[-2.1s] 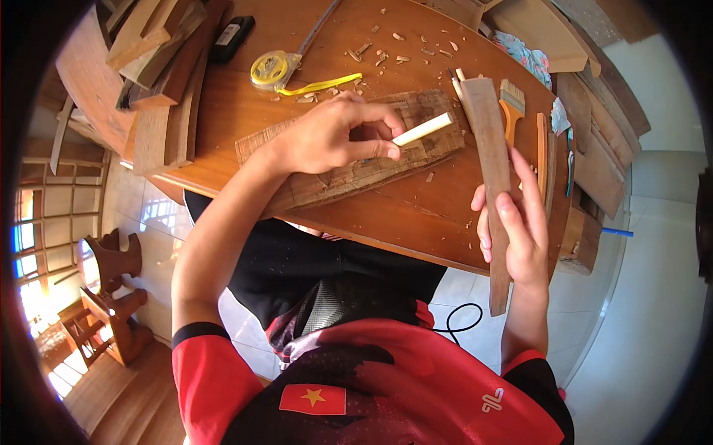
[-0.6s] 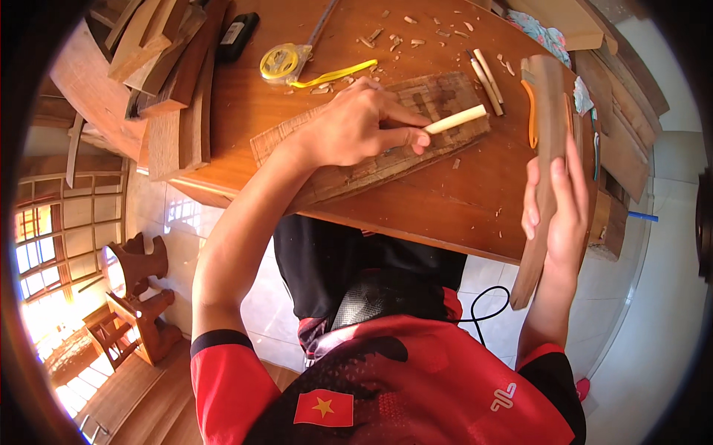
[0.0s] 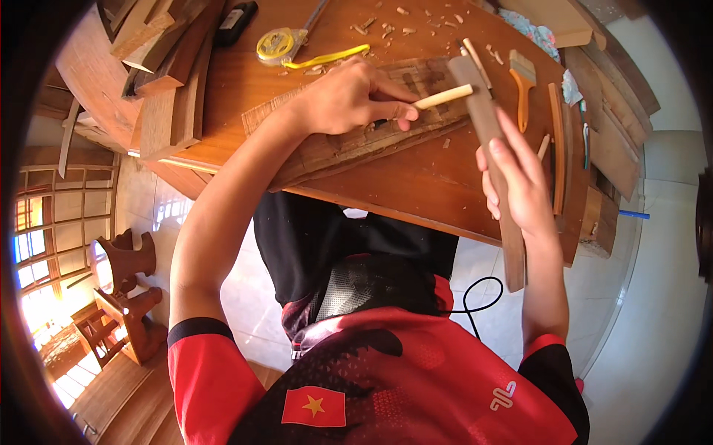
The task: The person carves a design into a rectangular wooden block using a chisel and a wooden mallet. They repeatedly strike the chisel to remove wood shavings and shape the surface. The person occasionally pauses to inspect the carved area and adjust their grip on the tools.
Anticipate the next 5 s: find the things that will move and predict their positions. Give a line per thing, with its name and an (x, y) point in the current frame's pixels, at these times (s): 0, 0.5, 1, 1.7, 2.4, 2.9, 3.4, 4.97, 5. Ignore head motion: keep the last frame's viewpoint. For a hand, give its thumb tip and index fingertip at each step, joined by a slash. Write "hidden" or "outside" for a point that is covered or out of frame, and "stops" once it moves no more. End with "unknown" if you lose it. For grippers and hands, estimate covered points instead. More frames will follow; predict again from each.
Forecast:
chisel with pale wooden handle: (429, 101) (426, 100) (420, 102) (416, 104) (414, 104) (413, 108) (348, 47) (418, 96) (417, 93)
long wooden stick mallet: (500, 167) (503, 168) (506, 166) (498, 176) (510, 169) (500, 164) (476, 137) (502, 128) (503, 130)
left hand: (414, 115)/(418, 107) (417, 113)/(416, 98) (413, 115)/(413, 100) (408, 115)/(402, 105) (402, 115)/(399, 103) (398, 117)/(396, 103) (343, 57)/(340, 52) (401, 108)/(399, 100) (403, 107)/(401, 99)
right hand: (505, 138)/(500, 108) (505, 136)/(505, 104) (505, 137)/(504, 106) (499, 143)/(495, 111) (504, 134)/(503, 108) (499, 136)/(493, 104) (447, 137)/(453, 104) (506, 128)/(487, 109) (509, 129)/(491, 111)

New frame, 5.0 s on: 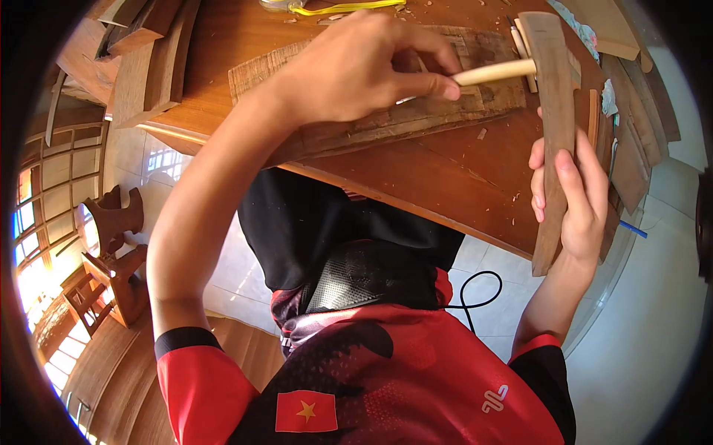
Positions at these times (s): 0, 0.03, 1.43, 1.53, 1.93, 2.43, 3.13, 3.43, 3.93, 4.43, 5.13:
chisel with pale wooden handle: (468, 78) (467, 75) (461, 87) (462, 87) (456, 89) (454, 89) (446, 90) (443, 90) (435, 95) (460, 73) (469, 67)
long wooden stick mallet: (558, 145) (559, 147) (538, 189) (551, 187) (548, 187) (550, 186) (525, 189) (541, 190) (543, 188) (547, 180) (569, 173)
left hand: (443, 90)/(440, 77) (447, 90)/(443, 76) (452, 99)/(440, 81) (453, 99)/(439, 80) (445, 98)/(435, 83) (445, 102)/(432, 86) (438, 100)/(429, 86) (428, 97)/(424, 86) (422, 100)/(418, 90) (446, 82)/(440, 72) (458, 78)/(456, 65)
right hand: (566, 148)/(544, 113) (569, 150)/(547, 117) (550, 175)/(527, 154) (556, 174)/(532, 150) (554, 172)/(531, 145) (560, 168)/(536, 141) (545, 167)/(521, 141) (547, 166)/(521, 141) (550, 162)/(526, 132) (557, 167)/(533, 137) (584, 157)/(560, 119)

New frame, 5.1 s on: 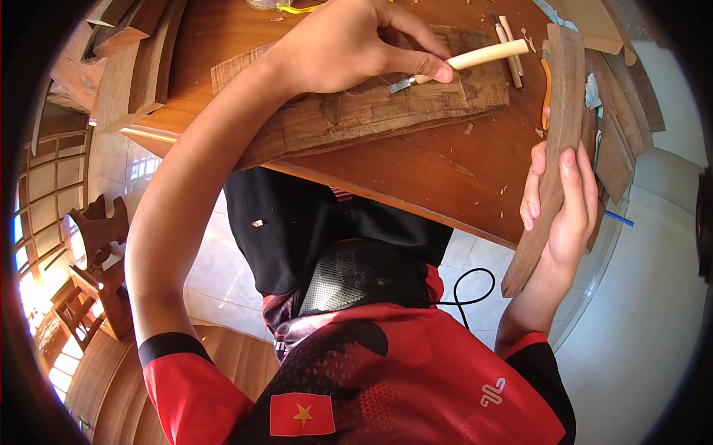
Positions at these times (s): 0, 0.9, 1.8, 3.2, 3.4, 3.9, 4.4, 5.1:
chisel with pale wooden handle: (459, 62) (457, 39) (466, 66) (456, 81) (455, 82) (449, 82) (445, 85) (440, 96)
long wooden stick mallet: (558, 165) (556, 162) (554, 163) (533, 170) (534, 168) (527, 172) (521, 178) (555, 180)
left hand: (449, 73)/(446, 61) (446, 59)/(446, 57) (463, 83)/(463, 71) (435, 89)/(453, 88) (435, 93)/(450, 91) (437, 88)/(443, 79) (429, 93)/(423, 76) (426, 93)/(422, 79)
right hand: (573, 149)/(547, 112) (567, 154)/(542, 124) (567, 157)/(542, 122) (559, 154)/(537, 125) (561, 150)/(539, 122) (548, 154)/(524, 128) (544, 154)/(520, 136) (576, 151)/(547, 118)

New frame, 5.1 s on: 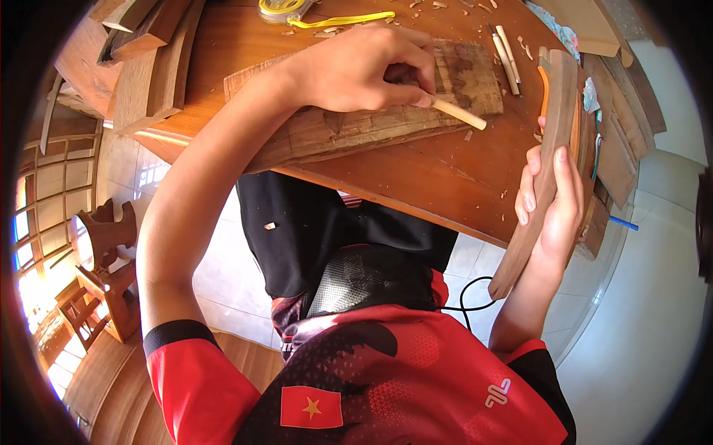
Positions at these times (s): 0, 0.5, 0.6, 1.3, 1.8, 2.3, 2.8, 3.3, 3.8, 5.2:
chisel with pale wooden handle: (436, 103) (447, 64) (447, 65) (458, 79) (455, 80) (450, 86) (456, 83) (454, 82) (455, 73) (450, 93)
long wooden stick mallet: (548, 178) (550, 176) (549, 176) (561, 171) (540, 166) (549, 171) (549, 169) (571, 166) (564, 155) (540, 172)
left hand: (423, 101)/(419, 88) (442, 77)/(450, 70) (440, 79)/(450, 73) (452, 87)/(456, 84) (450, 89)/(454, 84) (436, 94)/(448, 95) (447, 91)/(463, 95) (451, 94)/(463, 95) (451, 83)/(457, 87) (438, 100)/(455, 101)
right hand: (566, 148)/(539, 120) (563, 157)/(539, 129) (561, 157)/(536, 129) (571, 155)/(547, 120) (555, 147)/(526, 122) (566, 153)/(539, 123) (563, 154)/(535, 122) (587, 149)/(557, 110) (578, 145)/(550, 107) (554, 160)/(529, 129)

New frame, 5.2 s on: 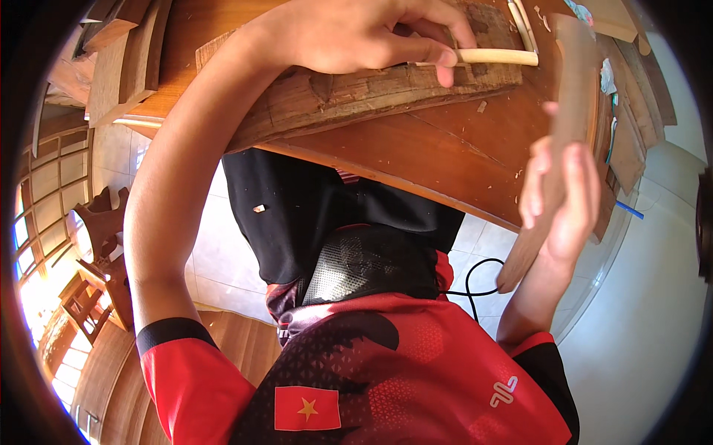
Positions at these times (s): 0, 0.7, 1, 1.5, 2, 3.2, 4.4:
chisel with pale wooden handle: (468, 56) (456, 53) (452, 55) (455, 52) (457, 50) (269, 20) (338, 12)
long wooden stick mallet: (565, 156) (538, 150) (551, 153) (560, 157) (535, 151) (535, 145) (523, 140)
left hand: (454, 62)/(473, 65) (439, 56)/(453, 57) (443, 56)/(455, 51) (434, 54)/(453, 44) (440, 58)/(453, 48) (308, 43)/(310, 35) (328, 40)/outside
right hand: (582, 145)/(553, 105) (563, 132)/(533, 100) (559, 131)/(526, 103) (562, 132)/(529, 102) (560, 133)/(527, 104) (554, 129)/(515, 103) (537, 137)/(501, 108)

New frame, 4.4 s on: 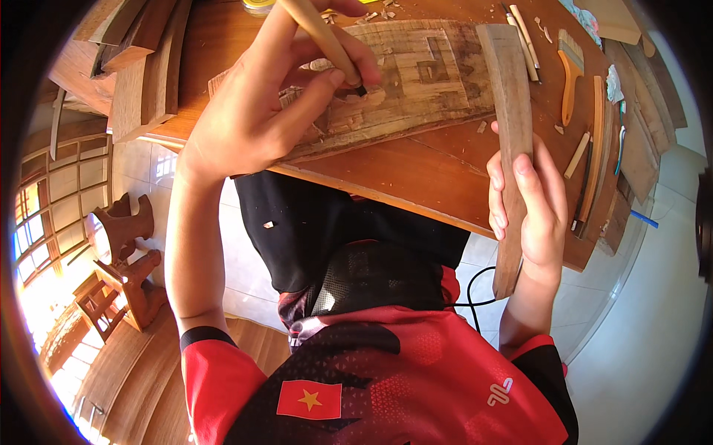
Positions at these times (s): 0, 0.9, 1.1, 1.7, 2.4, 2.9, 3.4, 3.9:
chisel with pale wooden handle: (330, 46) (346, 38) (343, 36) (349, 34) (340, 36) (327, 43) (336, 39) (338, 41)
long wooden stick mallet: (516, 156) (537, 73) (525, 38) (541, 2) outside (559, 6) (565, 2) (572, 2)
left hand: (323, 72)/(353, 6) (336, 72)/outside (333, 74)/outside (343, 69)/outside (337, 63)/(358, 20) (325, 53)/(339, 26) (338, 59)/outside (340, 60)/(349, 13)
right hand: (527, 152)/(495, 125) (536, 69)/(499, 29) (497, 16)/outside outside outside (497, 4)/outside (500, 13)/outside (495, 14)/outside

